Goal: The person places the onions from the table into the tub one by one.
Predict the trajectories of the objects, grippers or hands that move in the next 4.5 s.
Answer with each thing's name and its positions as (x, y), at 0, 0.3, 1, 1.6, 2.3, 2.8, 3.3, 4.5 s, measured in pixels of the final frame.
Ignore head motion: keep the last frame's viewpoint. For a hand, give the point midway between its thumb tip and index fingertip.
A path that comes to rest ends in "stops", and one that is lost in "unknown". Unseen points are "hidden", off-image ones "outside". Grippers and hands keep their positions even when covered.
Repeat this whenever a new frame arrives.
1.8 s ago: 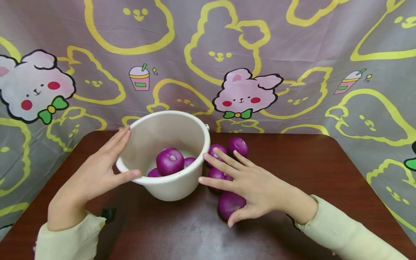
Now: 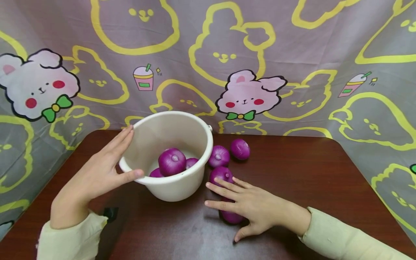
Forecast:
purple onion: (232, 209) (232, 209) (232, 210) (232, 207) (231, 203) (231, 200) (228, 196) (230, 174)
right hand: (220, 225) (219, 224) (223, 221) (223, 218) (222, 214) (220, 211) (217, 207) (217, 181)

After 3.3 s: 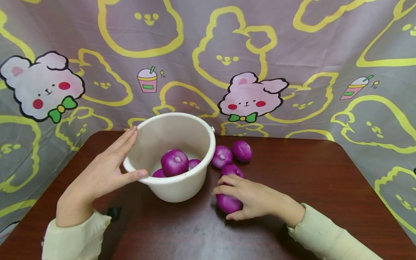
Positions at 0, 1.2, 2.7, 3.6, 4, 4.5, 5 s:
purple onion: (230, 197) (232, 176) (246, 156) (241, 145) (236, 142) (229, 138) (216, 134)
right hand: (219, 208) (220, 183) (233, 160) (227, 148) (223, 145) (215, 140) (203, 137)

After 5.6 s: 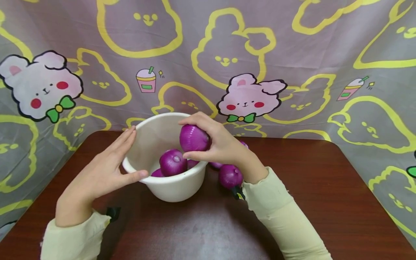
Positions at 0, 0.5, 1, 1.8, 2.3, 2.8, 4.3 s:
purple onion: (195, 138) (195, 160) stops
left hand: (141, 151) (141, 151) (151, 159) (151, 154) unknown
right hand: (181, 141) (183, 139) (192, 142) (227, 159) (223, 172) (223, 176) (223, 188)

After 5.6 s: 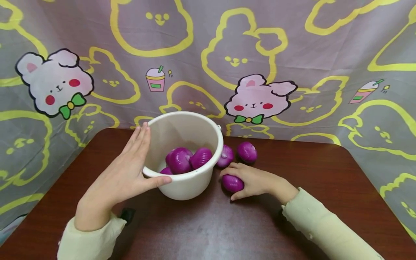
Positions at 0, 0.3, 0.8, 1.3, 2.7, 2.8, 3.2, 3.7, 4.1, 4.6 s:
purple onion: (233, 181) (233, 179) (235, 176) (235, 167) (250, 156) (251, 157) (250, 160) (248, 160) (239, 156) (227, 152)
right hand: (224, 189) (225, 188) (225, 183) (226, 173) (236, 160) (237, 161) (235, 165) (232, 165) (225, 162) (212, 158)

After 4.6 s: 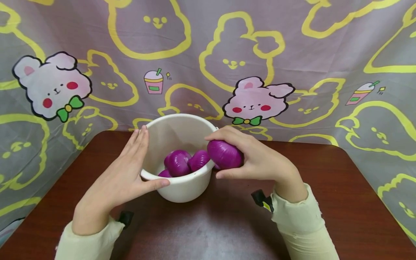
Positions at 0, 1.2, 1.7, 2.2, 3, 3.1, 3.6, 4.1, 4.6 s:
purple onion: (225, 154) (186, 151) (177, 171) stops
right hand: (210, 161) (172, 157) (185, 146) (199, 145) (221, 141) (224, 141) (230, 141) (232, 145) (231, 149)

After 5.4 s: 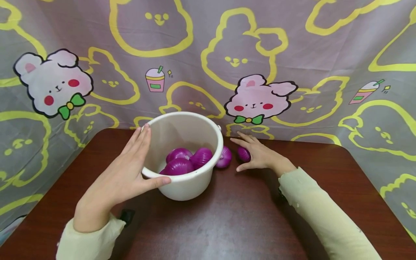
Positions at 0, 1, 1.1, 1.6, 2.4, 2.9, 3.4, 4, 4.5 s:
purple onion: (245, 153) (245, 153) (245, 153) (246, 153) (248, 155) (250, 156) (252, 150) (254, 149) (256, 148)
right hand: (234, 154) (237, 158) (238, 159) (240, 158) (241, 161) (243, 161) (245, 155) (245, 154) (246, 151)

